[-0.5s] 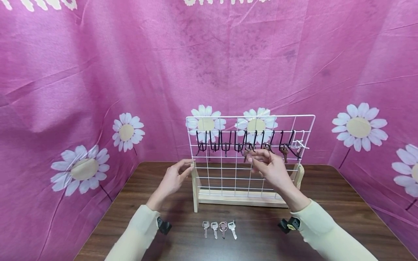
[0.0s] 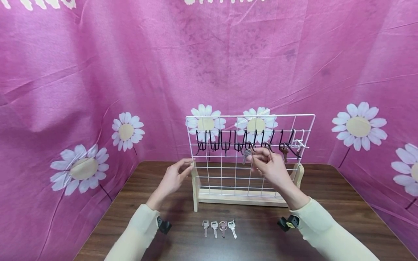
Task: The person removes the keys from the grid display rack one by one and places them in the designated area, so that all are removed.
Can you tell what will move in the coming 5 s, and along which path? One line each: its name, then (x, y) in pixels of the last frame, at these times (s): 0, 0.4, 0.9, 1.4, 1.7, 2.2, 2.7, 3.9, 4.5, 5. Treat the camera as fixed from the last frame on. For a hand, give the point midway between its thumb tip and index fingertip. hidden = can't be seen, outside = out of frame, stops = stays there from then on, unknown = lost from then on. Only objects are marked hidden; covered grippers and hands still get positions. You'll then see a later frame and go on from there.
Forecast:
silver key with ring: (246, 154) (247, 155) (249, 157) (251, 161) (252, 163) (252, 164) (251, 168) (248, 188) (245, 197) (244, 203)
right hand: (255, 155) (254, 156) (256, 159) (258, 162) (260, 163) (261, 163) (259, 168) (254, 187) (253, 196) (252, 203)

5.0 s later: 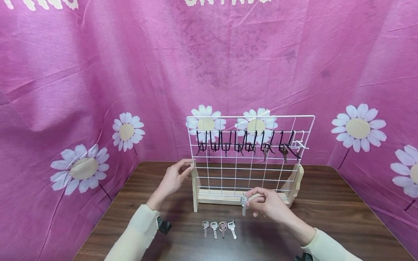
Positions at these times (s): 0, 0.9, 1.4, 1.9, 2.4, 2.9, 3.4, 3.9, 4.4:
silver key with ring: (244, 204) (242, 219) (242, 223) (243, 226) stops
right hand: (252, 204) (248, 219) (248, 224) (249, 228) (250, 229) (251, 226) (252, 217) (254, 209) (256, 200)

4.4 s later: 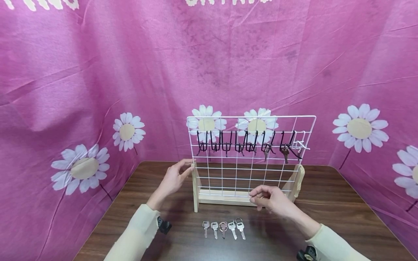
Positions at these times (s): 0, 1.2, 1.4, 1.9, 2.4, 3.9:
right hand: (256, 201) (265, 179) (267, 174) (271, 166) (275, 159) (271, 156)

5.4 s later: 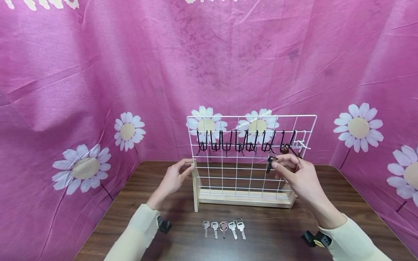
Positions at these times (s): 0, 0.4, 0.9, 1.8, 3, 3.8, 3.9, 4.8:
silver key with ring: (270, 162) (271, 164) (270, 169) (263, 183) (257, 198) (253, 214) (252, 215) (251, 225)
right hand: (279, 163) (281, 165) (279, 171) (270, 183) (265, 198) (259, 214) (259, 215) (257, 226)

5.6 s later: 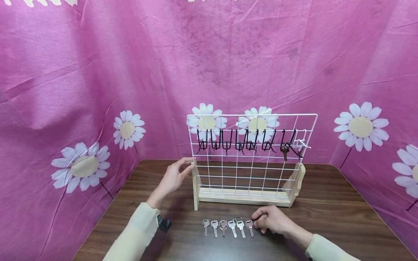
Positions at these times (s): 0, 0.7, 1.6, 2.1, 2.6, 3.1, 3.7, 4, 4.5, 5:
right hand: (258, 226) (262, 219) (270, 201) (277, 187) (285, 174) (292, 163) (296, 154) (294, 153) (292, 152) (294, 155)

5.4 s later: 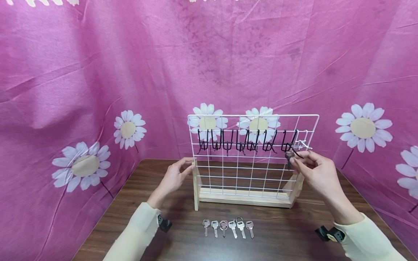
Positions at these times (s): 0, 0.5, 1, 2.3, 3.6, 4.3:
silver key with ring: (289, 158) (293, 164) (296, 168) (283, 179) (268, 199) (260, 212)
right hand: (298, 159) (302, 166) (306, 169) (292, 180) (275, 199) (267, 212)

